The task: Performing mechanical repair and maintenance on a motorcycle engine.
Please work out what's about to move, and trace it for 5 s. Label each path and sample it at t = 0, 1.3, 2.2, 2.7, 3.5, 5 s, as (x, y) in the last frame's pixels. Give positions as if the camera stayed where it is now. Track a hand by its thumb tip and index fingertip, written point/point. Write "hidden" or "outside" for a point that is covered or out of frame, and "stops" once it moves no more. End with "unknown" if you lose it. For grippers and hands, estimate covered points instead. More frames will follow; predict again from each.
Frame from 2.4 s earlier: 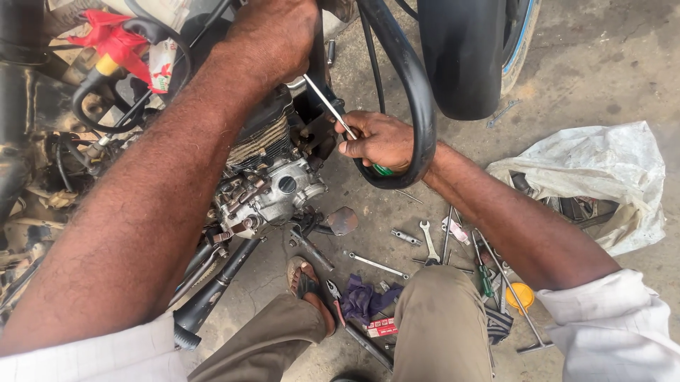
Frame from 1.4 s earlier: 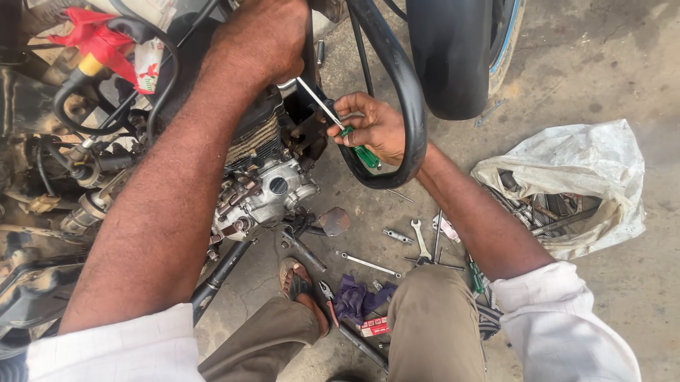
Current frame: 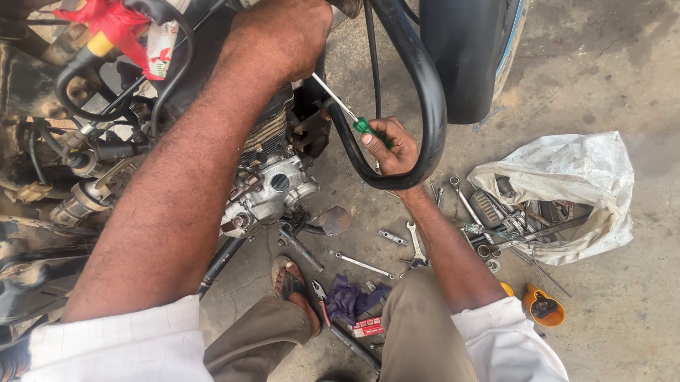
green-handled screwdriver: (357, 121) (345, 106) (330, 97) (334, 96) (328, 74) (331, 81)
left hand: (300, 49)/(303, 36) (303, 64)/(303, 53) (278, 49)/(288, 30) (280, 36)/(294, 24) (299, 43)/(295, 23) (289, 39)/(289, 26)
right hand: (362, 136)/(368, 127) (356, 104)/(350, 118) (329, 102)/(326, 96) (328, 105)/(321, 93) (324, 83)/(324, 66) (328, 90)/(331, 83)

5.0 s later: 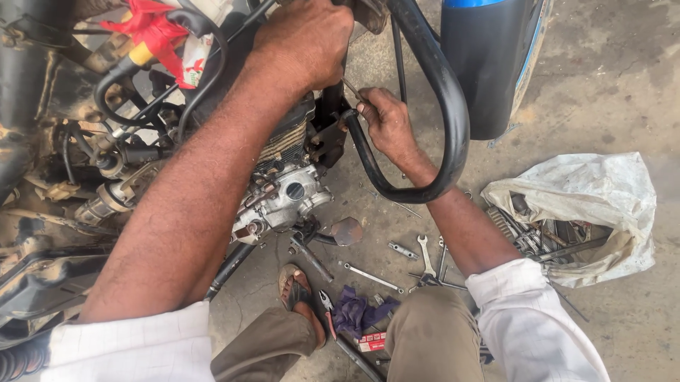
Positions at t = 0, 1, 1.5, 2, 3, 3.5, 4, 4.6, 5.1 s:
green-handled screwdriver: (360, 98) (361, 99) (358, 90) (355, 84) (362, 111) (372, 124) (376, 121) (362, 104) (358, 90)
left hand: (323, 57)/(325, 45) (332, 46)/(346, 27) (334, 59)/(339, 32) (329, 68)/(331, 36) (328, 48)/(332, 40) (333, 40)/(338, 33) (332, 37)/(340, 23) (329, 52)/(336, 32) (327, 50)/(329, 31)
right hand: (357, 106)/(361, 99) (362, 106)/(362, 98) (355, 97)/(354, 90) (350, 88)/(349, 82) (358, 118)/(351, 119) (366, 130)/(357, 131) (364, 129)/(358, 127) (361, 119)/(355, 125) (356, 95)/(357, 87)

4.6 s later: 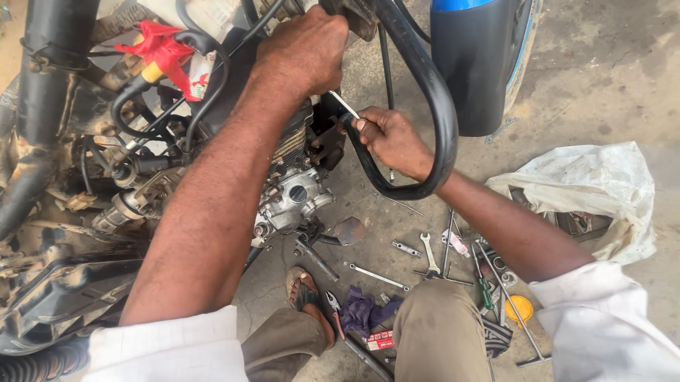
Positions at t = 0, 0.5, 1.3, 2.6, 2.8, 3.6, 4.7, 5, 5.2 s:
green-handled screwdriver: (357, 117) (353, 104) (367, 128) (355, 123) (354, 121) (340, 107) (348, 124) (355, 131) (356, 130)
left hand: (322, 71)/(328, 52) (320, 69)/(322, 52) (310, 81)/(313, 73) (306, 77)/(310, 59) (308, 76)/(309, 57) (315, 76)/(313, 56) (314, 61)/(312, 53) stops
right hand: (357, 130)/(352, 137) (352, 109)/(353, 101) (366, 136)/(364, 126) (353, 129)/(351, 119) (352, 128)/(350, 118) (337, 111)/(332, 105) (337, 119)/(332, 123) (336, 129)/(333, 133) (338, 135)/(333, 129)

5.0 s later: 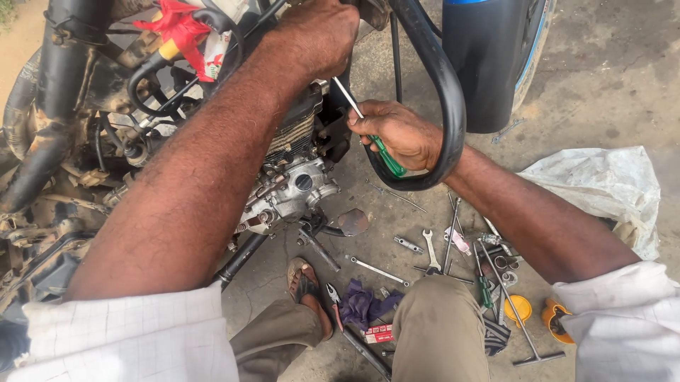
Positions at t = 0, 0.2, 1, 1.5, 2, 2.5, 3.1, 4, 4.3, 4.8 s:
green-handled screwdriver: (368, 125) (369, 125) (357, 97) (351, 97) (368, 107) (367, 114) (367, 115) (351, 93) (354, 89) (350, 96)
left hand: (326, 55)/(331, 50) (329, 54)/(331, 48) (339, 55)/(335, 41) (326, 78)/(331, 56) (325, 62)/(327, 51) (322, 70)/(324, 57) (320, 62)/(323, 60) (320, 71)/(326, 68) (324, 76)/(327, 68) (326, 83)/(328, 72)
right hand: (349, 122)/(346, 126) (352, 128)/(346, 123) (355, 102)/(352, 106) (350, 102)/(345, 101) (365, 113)/(362, 110) (365, 119)/(363, 117) (365, 122)/(362, 119) (351, 98)/(348, 90) (355, 93)/(351, 85) (349, 98)/(353, 96)

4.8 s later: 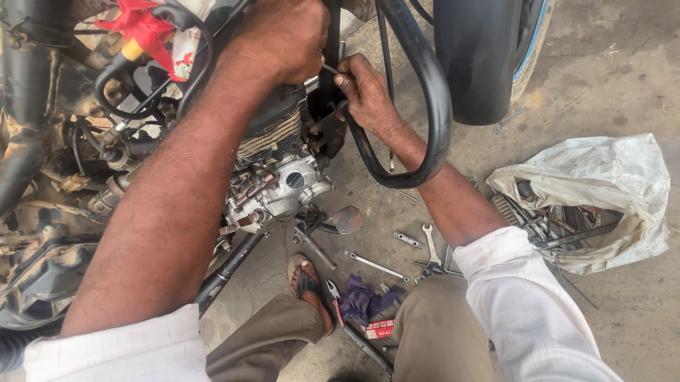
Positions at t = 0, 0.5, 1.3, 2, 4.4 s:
green-handled screwdriver: (337, 73) (333, 84) (365, 119) (339, 107) hidden
left hand: (309, 59)/(311, 46) (314, 54)/(315, 35) (320, 49)/(322, 35) (310, 38)/(319, 25) outside/(33, 49)
right hand: (336, 76)/(341, 73) (334, 86)/(340, 89) (354, 117)/(352, 109) (345, 97)/(340, 98) (316, 201)/(319, 182)

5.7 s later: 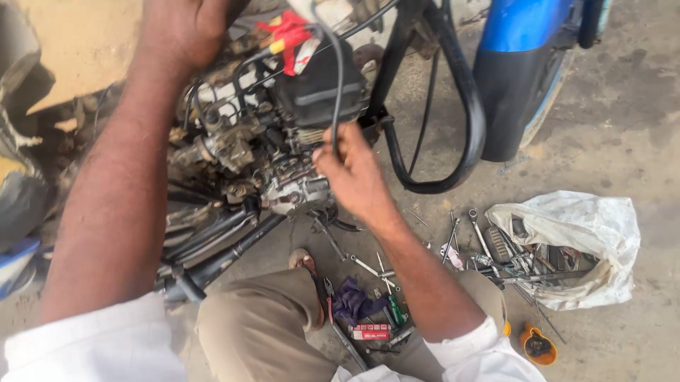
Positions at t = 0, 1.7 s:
dark rubber hose: (341, 80) (395, 82)
right hand: (328, 149)/(331, 137) (366, 109)/(378, 84)

